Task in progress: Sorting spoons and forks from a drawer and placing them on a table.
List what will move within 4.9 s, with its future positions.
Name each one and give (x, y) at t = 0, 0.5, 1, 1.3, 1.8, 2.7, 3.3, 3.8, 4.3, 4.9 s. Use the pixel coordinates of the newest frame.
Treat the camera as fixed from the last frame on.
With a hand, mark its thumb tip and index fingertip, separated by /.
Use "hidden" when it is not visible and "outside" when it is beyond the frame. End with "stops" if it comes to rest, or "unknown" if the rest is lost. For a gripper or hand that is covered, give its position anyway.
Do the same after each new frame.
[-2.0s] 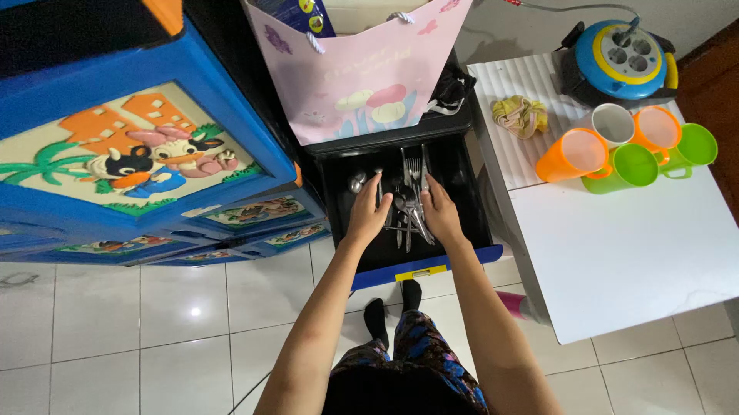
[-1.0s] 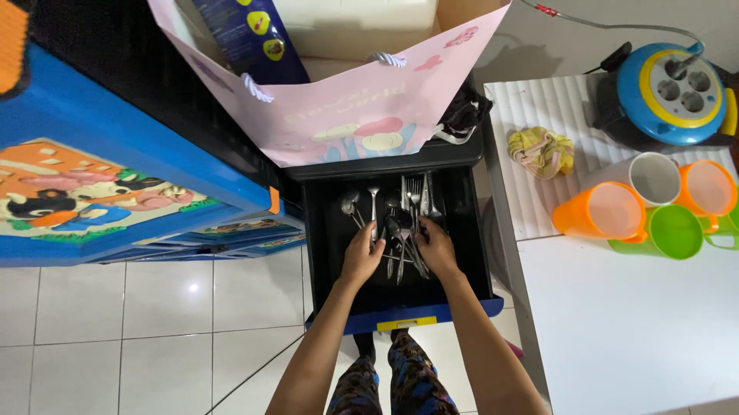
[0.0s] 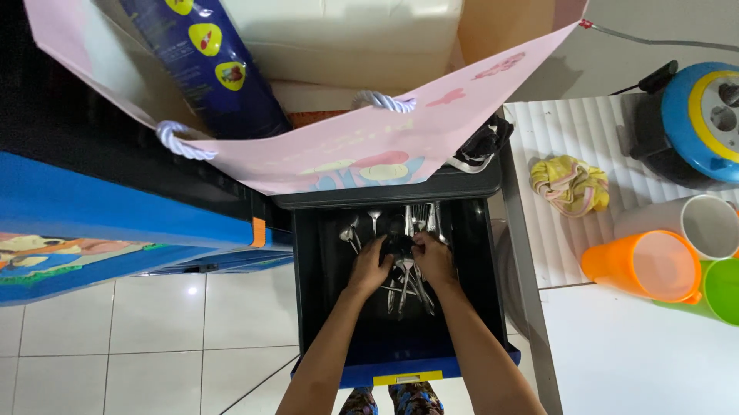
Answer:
metal fork: (404, 286) (404, 286) (406, 283) (408, 279) (412, 289) (437, 373) outside outside outside outside
left hand: (391, 258)/(386, 239) (392, 256)/(387, 237) (398, 260)/(396, 241) (405, 263)/(403, 247) (415, 272)/(419, 258) (439, 318)/(446, 307) (470, 359)/(477, 344) (535, 377)/(541, 365) (618, 409)/(623, 398) outside
right hand: (414, 248)/(414, 241) (418, 245)/(416, 244) (427, 244)/(424, 242) (430, 243)/(426, 240) (435, 250)/(431, 246) (449, 309)/(456, 290) (484, 364)/(492, 333) (553, 389)/(561, 359) (636, 413)/(641, 383) outside

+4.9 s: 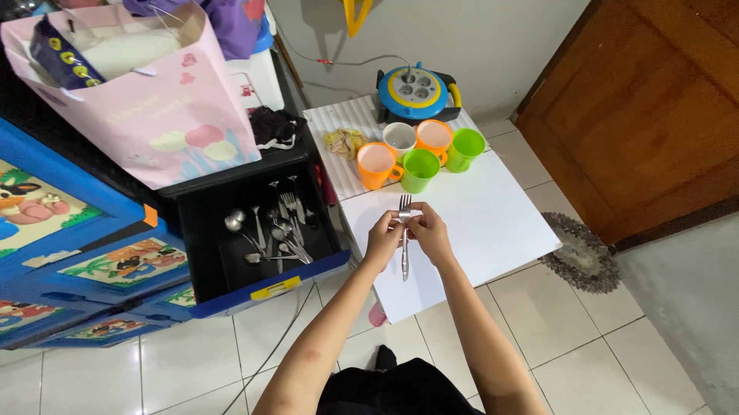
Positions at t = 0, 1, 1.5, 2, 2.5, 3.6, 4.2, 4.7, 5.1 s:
metal fork: (404, 237) (420, 233) (422, 235) (423, 235) (441, 232) stops
left hand: (402, 226)/(405, 218) (418, 228)/(417, 218) (422, 230)/(420, 220) (422, 231)/(421, 220) (417, 223)/(415, 209) (365, 206)/(361, 188) (321, 202)/(317, 186) (289, 204)/(285, 190) (275, 217)/(271, 204)
right hand: (409, 222)/(408, 210) (424, 218)/(422, 209) (425, 220)/(424, 212) (429, 221)/(429, 211) (436, 214)/(433, 205) (392, 189)/(388, 179) (345, 186)/(339, 174) (310, 188)/(304, 179) (300, 196)/(293, 190)

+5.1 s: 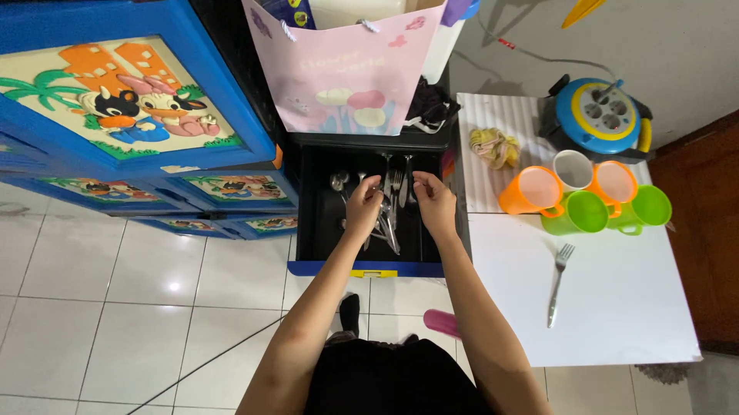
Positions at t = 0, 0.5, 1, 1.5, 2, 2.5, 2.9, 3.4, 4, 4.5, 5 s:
metal tablespoon: hidden (384, 223) (384, 223) (384, 223) (384, 223) (384, 223) (385, 223) (387, 217) (385, 211) (388, 217) (400, 229)
left hand: (382, 196)/(380, 178) (366, 198)/(365, 184) (358, 200)/(356, 188) (364, 207)/(362, 197) (368, 210)/(367, 201) (371, 213)/(370, 205) (370, 209)/(370, 201) (377, 207)/(375, 197) (384, 204)/(383, 198) (385, 202)/(386, 200) (397, 208)/(397, 205)
right hand: (420, 185)/(415, 175) (402, 189)/(399, 181) (394, 193)/(390, 187) (396, 198)/(393, 195) (391, 206)/(391, 202) (387, 206)/(395, 214) (392, 208)/(392, 210) (393, 197)/(393, 199) (393, 192)/(394, 193) (396, 194)/(397, 195) (409, 201)/(411, 200)

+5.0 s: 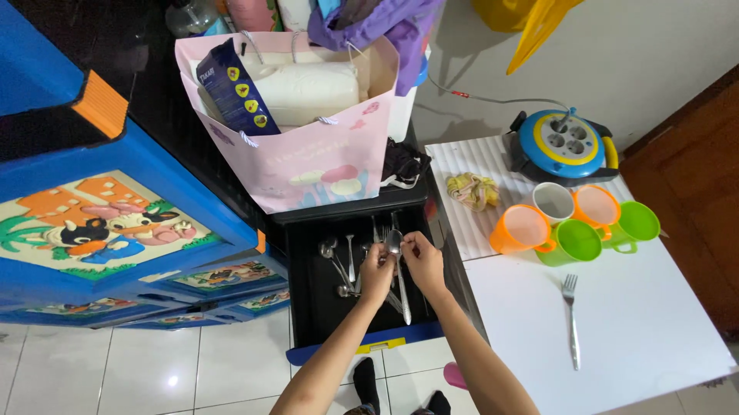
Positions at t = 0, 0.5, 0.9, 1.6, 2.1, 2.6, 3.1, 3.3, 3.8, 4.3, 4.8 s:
metal tablespoon: (401, 277) (431, 295) (469, 302) (523, 309) (527, 304) (525, 301) (525, 299) (524, 298) (536, 306) stops
left hand: (393, 255)/(393, 253) (420, 268)/(420, 265) (456, 274)/(455, 271) (510, 284)/(510, 279) (515, 282)/(515, 278) (516, 285)/(516, 275) (514, 284)/(509, 271) (516, 285)/(510, 272) (522, 284)/(512, 268) (526, 280)/(514, 261) (501, 276)/(494, 254)
right hand: (404, 247)/(405, 246) (434, 263)/(434, 257) (472, 276)/(471, 267) (527, 282)/(525, 278) (533, 280)/(531, 279) (531, 277)/(530, 278) (531, 275)/(530, 272) (529, 274)/(528, 273) (543, 276)/(538, 267) (549, 275)/(543, 264) (530, 265)/(527, 254)

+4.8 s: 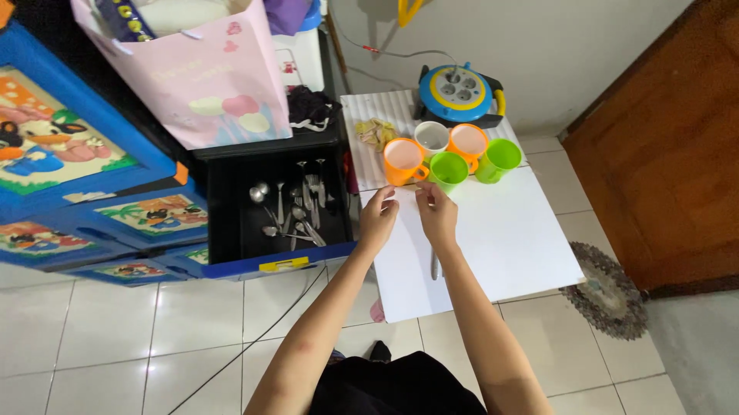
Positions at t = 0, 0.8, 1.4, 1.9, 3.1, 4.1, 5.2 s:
left hand: (396, 205)/(393, 188) (332, 197)/(329, 183) (295, 198)/(294, 185) (286, 201)/(284, 191) (286, 208)/(286, 204) (308, 227)/(309, 227) (309, 221)/(312, 219)
right hand: (420, 196)/(418, 186) (362, 185)/(357, 180) (328, 182)/(322, 179) (318, 185)/(312, 183) (311, 198)/(310, 197) (317, 218)/(320, 215) (316, 213)/(318, 213)

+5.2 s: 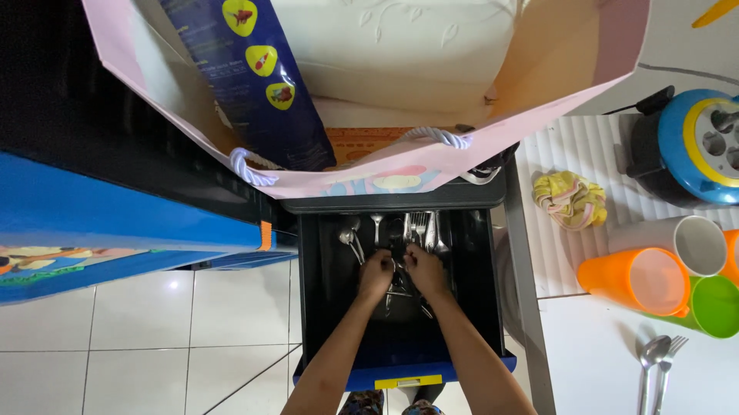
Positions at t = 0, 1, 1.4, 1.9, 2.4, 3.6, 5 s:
metal tablespoon: (413, 286) (410, 278) (416, 287) (431, 311) (459, 345) outside (650, 401)
left hand: (391, 262)/(393, 256) (404, 263)/(400, 258) (409, 269)/(407, 262) (425, 288)/(424, 282) (450, 317)/(448, 310) (595, 408)/(590, 392) (644, 398)/(636, 363)
right hand: (406, 259)/(406, 257) (412, 256)/(412, 251) (421, 263)/(419, 256) (439, 286)/(434, 276) (464, 324)/(467, 301) outside/(622, 388) (675, 389)/(675, 368)

